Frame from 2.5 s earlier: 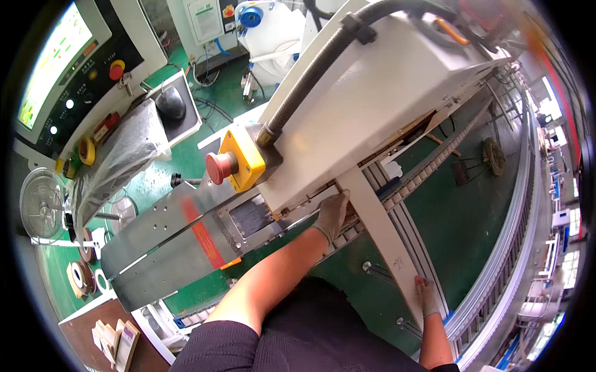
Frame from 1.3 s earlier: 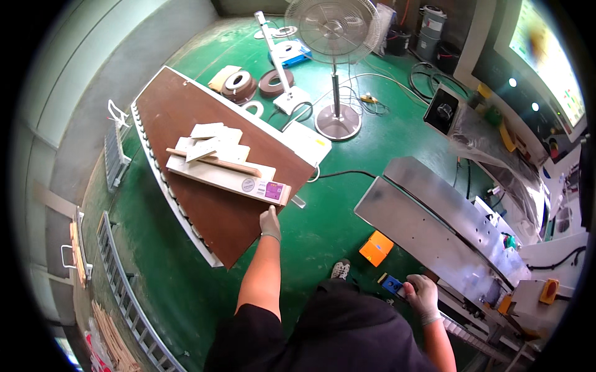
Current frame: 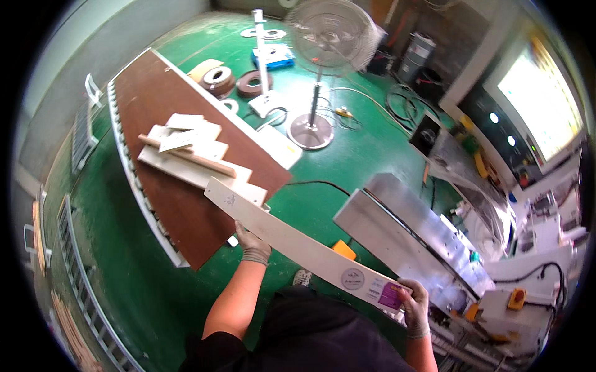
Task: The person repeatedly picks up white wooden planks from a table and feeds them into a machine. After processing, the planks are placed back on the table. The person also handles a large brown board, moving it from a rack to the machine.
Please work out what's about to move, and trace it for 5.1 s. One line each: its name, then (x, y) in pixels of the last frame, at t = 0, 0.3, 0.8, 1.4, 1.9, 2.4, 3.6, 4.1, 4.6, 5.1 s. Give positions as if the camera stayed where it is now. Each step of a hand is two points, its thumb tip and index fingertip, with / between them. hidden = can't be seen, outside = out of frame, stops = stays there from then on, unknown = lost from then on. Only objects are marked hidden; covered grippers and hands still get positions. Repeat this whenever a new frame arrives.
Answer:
long white plank with purple label: (303, 249) (372, 262) (410, 319) (411, 329) (424, 343) (442, 355) hidden hidden hidden hidden
long white plank: (182, 171) (182, 171) (182, 171) (182, 171) (182, 171) (182, 171) (182, 171) (199, 179) (213, 193) (260, 228)
left hand: (236, 219)/(253, 208) (346, 224)/(356, 225) (413, 321)/(411, 322) (426, 309)/(417, 313) (444, 322)/(440, 329) (468, 332)/(464, 338) (310, 247)/(296, 249) (250, 205)/(255, 205) (285, 236)/(290, 240) (289, 242)/(306, 240)
right hand: (398, 290)/(399, 282) (413, 352)/(419, 348) (370, 367)/outside outside outside outside (429, 324)/(425, 331) (409, 305)/(408, 313) (393, 288)/(392, 285) (359, 261)/(357, 255)

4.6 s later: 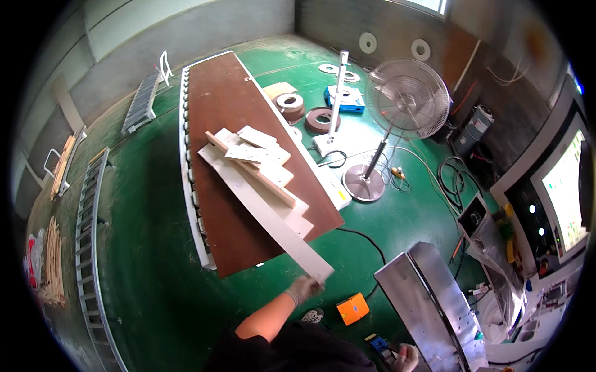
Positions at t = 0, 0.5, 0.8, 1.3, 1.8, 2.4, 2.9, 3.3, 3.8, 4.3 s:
long white plank: (263, 214) (307, 264) (370, 309) outside outside outside outside hidden hidden hidden
left hand: (317, 275)/(320, 280) (325, 282)/(340, 284) (315, 250)/(326, 249) (415, 364)/(413, 366) (422, 369)/outside outside outside outside (385, 351)/(387, 338) (282, 273)/(286, 280)
right hand: (401, 346)/(400, 344) (383, 315)/(381, 309) outside outside outside outside outside outside outside (401, 361)/(401, 363)

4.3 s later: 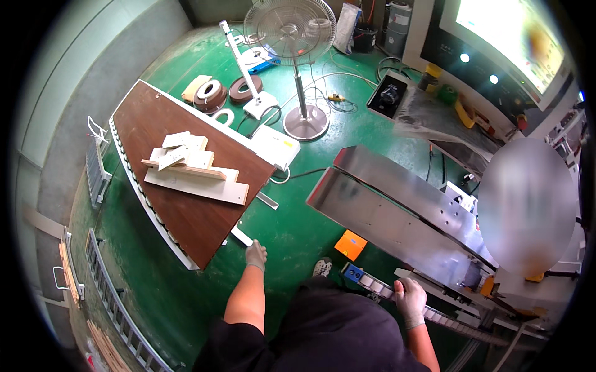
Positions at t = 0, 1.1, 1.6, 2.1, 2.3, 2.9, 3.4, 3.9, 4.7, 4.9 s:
long white plank: (196, 186) (217, 205) (242, 223) (304, 238) (349, 248) (400, 309) (411, 316) (437, 329) (471, 367) (471, 367)
left hand: (257, 238)/(264, 243) (256, 230)/(259, 234) (284, 257)/(307, 254) (251, 204)/(266, 197) (314, 196)/(328, 194) (416, 283)/(410, 290) (430, 284)/(417, 293) (461, 298)/(451, 310) (452, 313)/(454, 311) (417, 286)/(408, 283)
right hand: (398, 283)/(402, 285) (385, 268)/(389, 266) (318, 250)/(323, 233) (425, 303)/(424, 295) (406, 347)/(406, 344) (348, 371)/outside outside outside (455, 331)/(456, 330) (421, 303)/(425, 305)

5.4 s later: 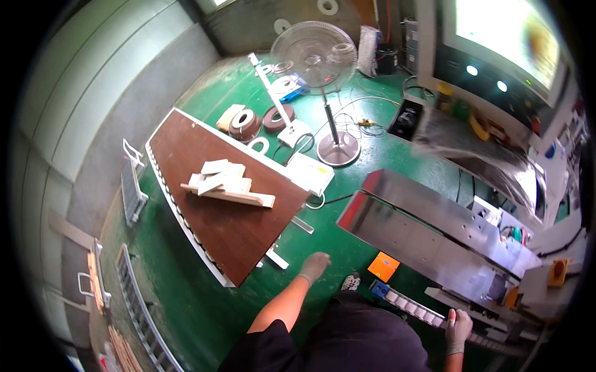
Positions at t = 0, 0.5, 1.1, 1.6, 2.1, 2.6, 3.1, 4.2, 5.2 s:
narrow white plank: (223, 195) (227, 192) (224, 208) (225, 224) (227, 218) (211, 231) (214, 233) (313, 209) (446, 306)
left hand: (330, 258)/(328, 259) (265, 200)/(251, 197) (254, 223)/(253, 224) (265, 252)/(264, 253) (255, 230)/(236, 228) (234, 259)/(233, 257) (235, 254)/(235, 254) (304, 203)/(318, 205) (444, 293)/(434, 299)
right hand: (452, 309)/(455, 320) (440, 300)/(443, 312) (442, 299)/(444, 307) (440, 298)/(444, 306) (442, 298)/(444, 306) (440, 298)/(443, 306) (437, 296)/(438, 300) (376, 287)/(382, 274) (404, 358)/(396, 364)

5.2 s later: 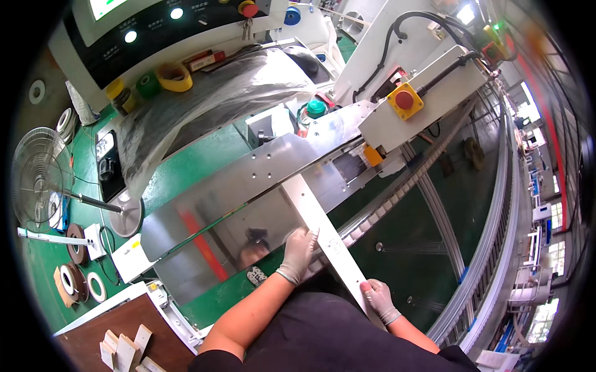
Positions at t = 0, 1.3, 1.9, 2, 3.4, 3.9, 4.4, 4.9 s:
narrow white plank: (331, 244) (427, 164) (444, 151) (444, 151) hidden hidden hidden hidden
left hand: (314, 228)/(314, 237) (397, 160)/(399, 170) (283, 262)/(279, 261) (272, 269)/(268, 269) (156, 367)/outside (160, 371)/(158, 371) (139, 342)/(145, 340) (136, 338)/(141, 332)
right hand: (362, 285)/(365, 290) (425, 197)/(426, 195) (367, 208)/(369, 207) (367, 207)/(370, 206) (262, 266)/(274, 261) (265, 261)/(276, 257) (210, 317)/(212, 312) (187, 332)/(190, 328)

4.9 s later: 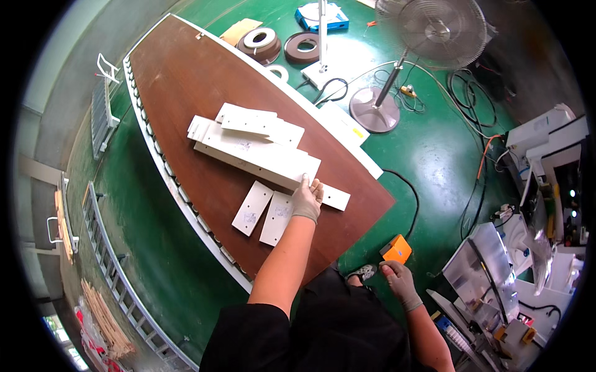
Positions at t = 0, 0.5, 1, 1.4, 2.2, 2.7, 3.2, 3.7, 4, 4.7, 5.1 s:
medium white plank: (261, 153) (334, 230) (447, 331) (461, 344) (488, 339) (488, 351) (480, 359) (497, 371) hidden hidden hidden
left hand: (303, 174)/(311, 179) (363, 257)/(367, 257) (412, 323)/(412, 318) (460, 308)/(455, 304) (472, 326)/(463, 332) (480, 335)/(472, 338) (475, 346)/(470, 343) (456, 296)/(447, 300) (377, 253)/(376, 254) (292, 171)/(300, 157) (292, 177)/(300, 167)
right hand: (385, 268)/(383, 266) (396, 294)/(389, 285) (418, 354)/(418, 338) (406, 367)/(408, 358) (439, 371)/(438, 360) outside/(446, 368) outside (460, 327)/(461, 324) stops

